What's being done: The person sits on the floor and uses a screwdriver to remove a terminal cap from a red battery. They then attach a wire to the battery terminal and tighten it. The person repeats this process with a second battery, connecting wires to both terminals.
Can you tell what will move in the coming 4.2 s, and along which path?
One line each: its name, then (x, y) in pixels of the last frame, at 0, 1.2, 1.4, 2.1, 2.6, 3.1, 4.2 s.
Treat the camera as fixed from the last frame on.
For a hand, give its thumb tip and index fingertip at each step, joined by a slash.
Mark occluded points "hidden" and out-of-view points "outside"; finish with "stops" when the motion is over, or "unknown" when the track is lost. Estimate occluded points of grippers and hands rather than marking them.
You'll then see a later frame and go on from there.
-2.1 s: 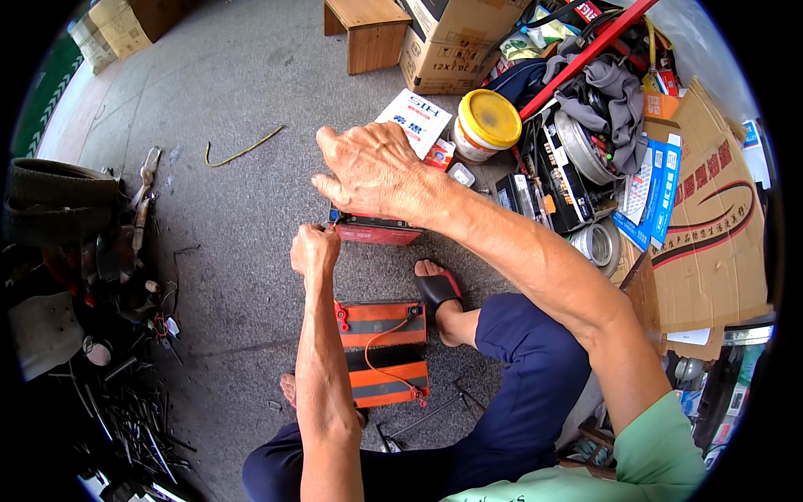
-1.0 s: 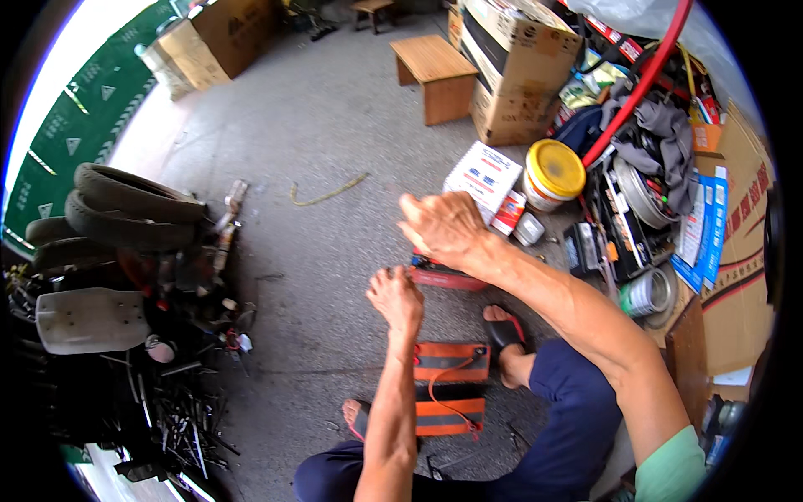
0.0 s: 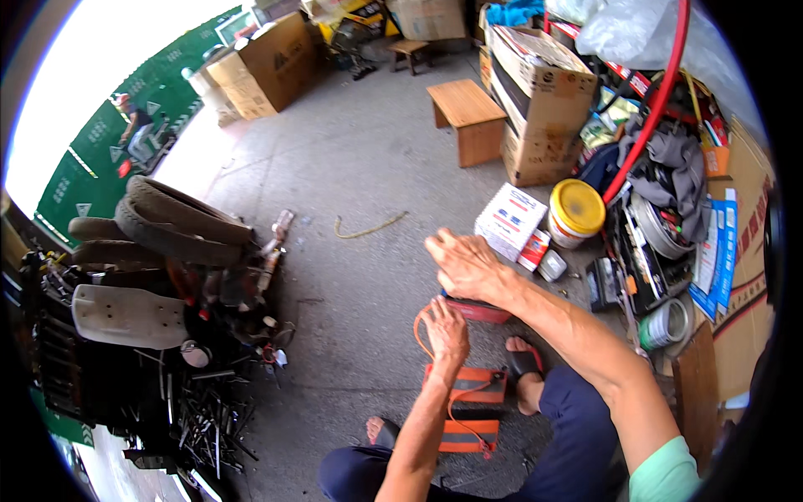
left hand: (455, 331)/(449, 307) (423, 354)/(415, 329) (369, 382)/(362, 352) (364, 389)/(354, 363) (375, 392)/(366, 366) (376, 398)/(368, 372) (333, 382)/(332, 359)
right hand: (444, 265)/(442, 252) (438, 258)/(435, 244) (446, 253)/(443, 244) (449, 268)/(453, 262) (451, 265)/(446, 262) (454, 263)/(445, 261) (576, 412)/(583, 420)

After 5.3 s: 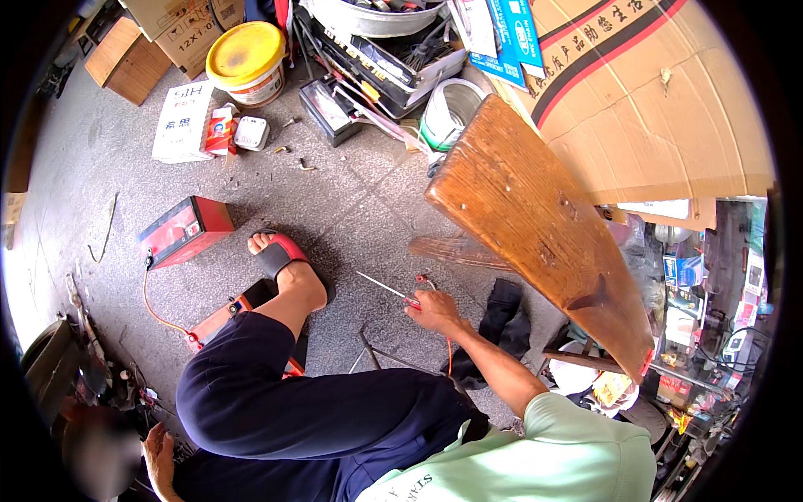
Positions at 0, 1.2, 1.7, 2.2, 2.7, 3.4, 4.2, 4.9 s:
red-handled screwdriver: (394, 292) hidden hidden hidden hidden (220, 331) (149, 470) hidden
left hand: (168, 436)/(161, 425) (175, 452)/(170, 443) (197, 476)/(194, 468) (197, 475)/(191, 467) outside/(208, 496) outside/(210, 482) outside outside
right hand: (406, 309)/(421, 306) (461, 317)/(464, 314) (461, 282)/(465, 279) (448, 206)/(436, 191) (213, 200)/(219, 166) (229, 334)/(226, 314) (158, 490)/(156, 470) unknown

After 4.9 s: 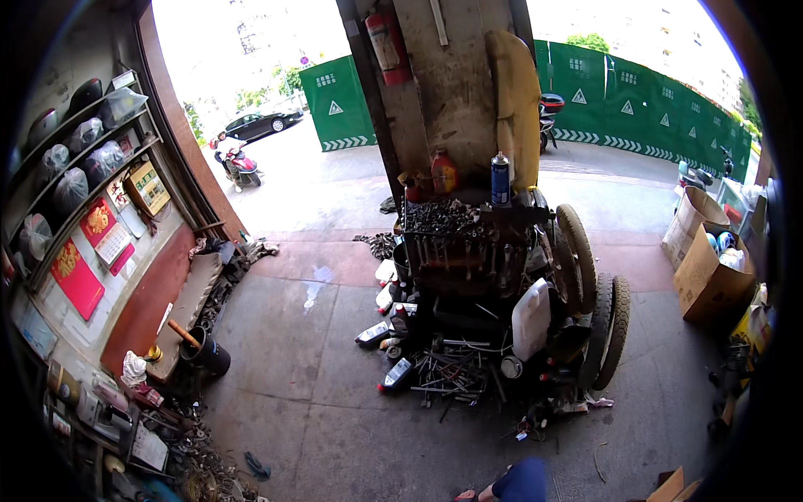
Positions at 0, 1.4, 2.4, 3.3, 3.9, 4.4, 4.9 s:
red-handled screwdriver: hidden hidden (407, 290) (434, 220) (434, 220) (399, 219) (400, 222)
left hand: outside (436, 392)/(433, 392) (414, 285)/(424, 293) (435, 232)/(432, 232) (432, 229)/(428, 232) (398, 228)/(396, 230) (400, 230)/(397, 236)
right hand: outside (550, 464)/(557, 469) (466, 347)/(475, 349) (489, 380)/(497, 387) (491, 392)/(498, 399) (490, 386)/(497, 393) (461, 272)/(463, 273)

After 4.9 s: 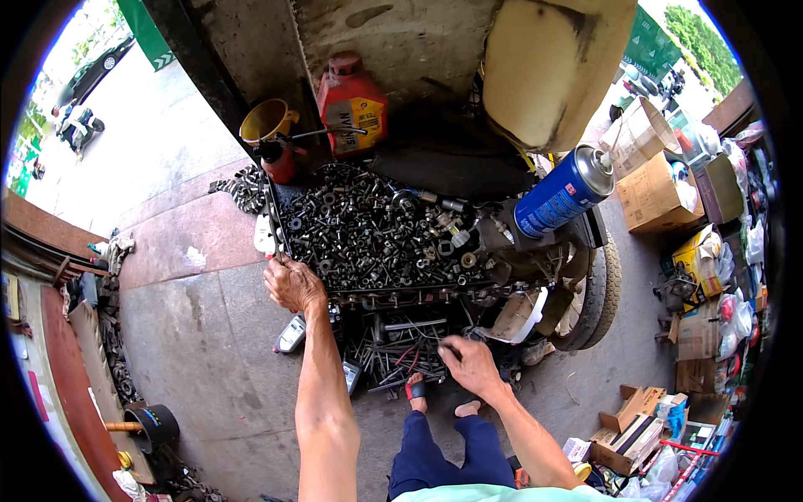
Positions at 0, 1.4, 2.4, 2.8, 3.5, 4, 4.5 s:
right hand: (444, 350)/(445, 346) (365, 259)/(373, 261) (358, 264)/(358, 242) (354, 262)/(353, 231) (390, 269)/(397, 235) (404, 227)/(404, 224) (404, 226)/(397, 226)

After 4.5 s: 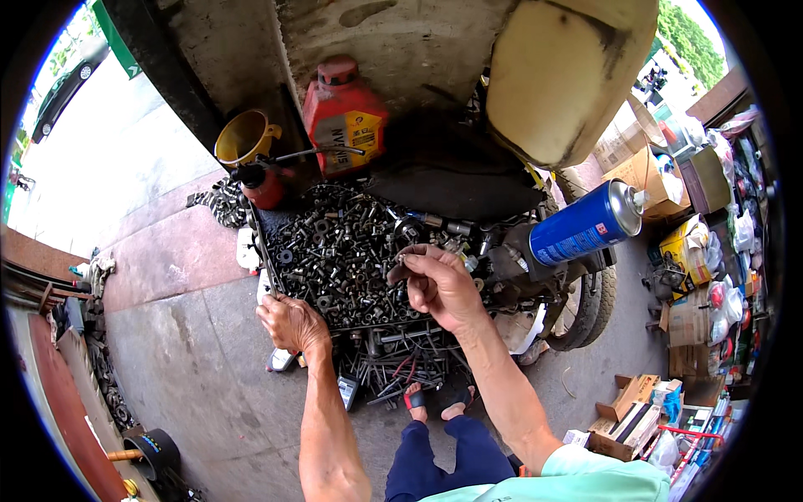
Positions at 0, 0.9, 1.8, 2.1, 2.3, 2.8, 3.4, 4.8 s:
small metal bolt: (398, 259) (414, 309) hidden hidden hidden hidden hidden hidden
small metal bolt: hidden hidden hidden (383, 252) (380, 257) (359, 278) (348, 286) hidden
right hand: (412, 259)/(404, 259) (429, 312)/(418, 292) (392, 249)/(393, 255) (392, 250)/(387, 249) (392, 258)/(381, 252) (368, 280)/(364, 278) (355, 277)/(353, 280) (389, 244)/(389, 239)

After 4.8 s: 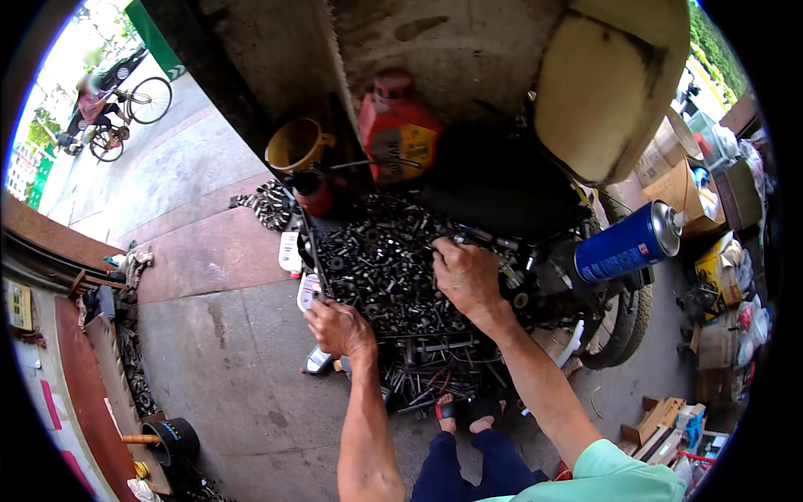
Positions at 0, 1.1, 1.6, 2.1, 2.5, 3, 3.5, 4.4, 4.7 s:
left hand: (326, 300)/(324, 307) (324, 298)/(322, 306) (323, 301)/(320, 307) (322, 299)/(320, 306) (322, 297)/(320, 305) (324, 297)/(321, 305) (325, 298)/(323, 305) (346, 296)/(337, 298) (454, 382)/(438, 374)
right hand: (439, 256)/(439, 251) (432, 254)/(425, 251) (408, 266)/(422, 259) (446, 306)/(437, 296) (425, 305)/(418, 306) (403, 285)/(405, 292) (407, 284)/(407, 291) (487, 429)/(490, 433) (547, 467)/(546, 467)

